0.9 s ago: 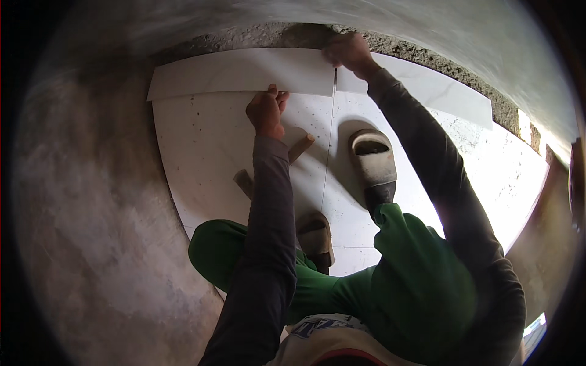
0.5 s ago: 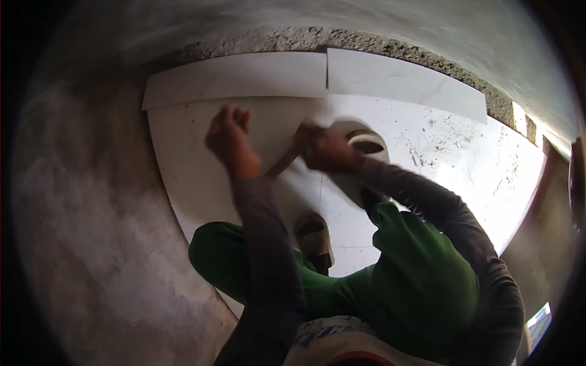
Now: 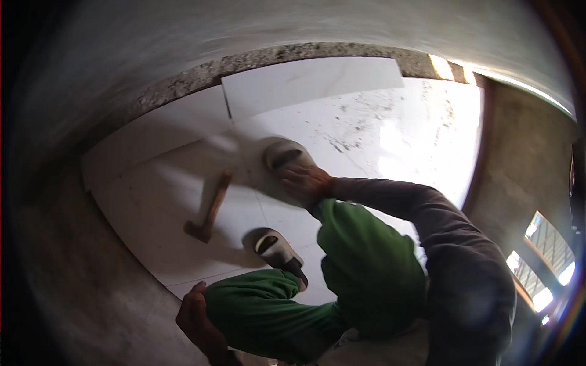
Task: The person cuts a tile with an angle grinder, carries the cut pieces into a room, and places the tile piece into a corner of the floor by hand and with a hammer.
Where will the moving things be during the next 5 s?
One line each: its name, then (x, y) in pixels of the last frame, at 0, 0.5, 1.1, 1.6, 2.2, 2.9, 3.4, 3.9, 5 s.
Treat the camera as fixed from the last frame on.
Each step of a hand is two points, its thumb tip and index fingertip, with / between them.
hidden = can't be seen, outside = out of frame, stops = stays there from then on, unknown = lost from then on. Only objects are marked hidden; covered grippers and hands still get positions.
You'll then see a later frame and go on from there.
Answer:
left hand: (201, 292)/(207, 288) (261, 329)/(252, 324) outside/(284, 359) (352, 365)/(347, 353) (440, 307)/(438, 299) (390, 344)/(390, 340) outside/(352, 364) outside outside
right hand: (291, 190)/(287, 182) (331, 262)/(329, 250) outside/(382, 350) (380, 364)/(370, 360) outside outside outside outside outside

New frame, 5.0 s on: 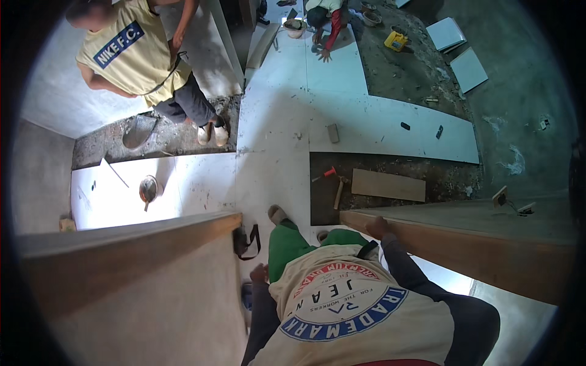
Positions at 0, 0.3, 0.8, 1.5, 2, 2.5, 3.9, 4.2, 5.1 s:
left hand: (262, 263)/(263, 264) (220, 225)/(225, 225) (254, 244)/(252, 248) (251, 210)/(254, 212) (254, 205)/(252, 204) (180, 205)/(185, 202) (124, 210)/(128, 209) (120, 210)/(125, 210) (110, 269)/(113, 267)
right hand: (365, 227)/(369, 228) (340, 226)/(342, 230) (334, 183)/(338, 187) (268, 92)/(270, 95) (210, 106)/(215, 109) (221, 99)/(225, 96) (103, 129)/(107, 128) (93, 155)/(96, 154) (87, 190)/(87, 188)

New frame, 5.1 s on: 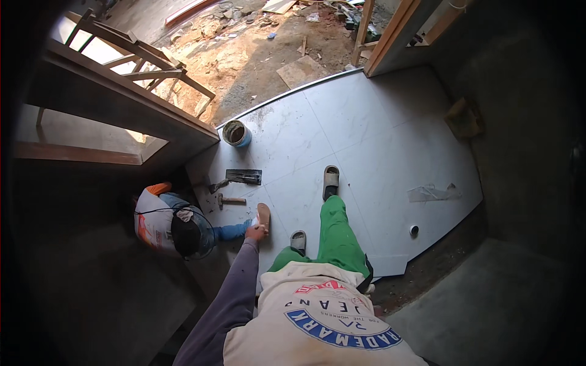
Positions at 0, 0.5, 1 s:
left hand: (264, 227)/(264, 228) (287, 201)/(285, 200) (254, 119)/(257, 121)
right hand: (364, 307)/(367, 306) (394, 77)/(393, 81) (391, 106)/(392, 106)

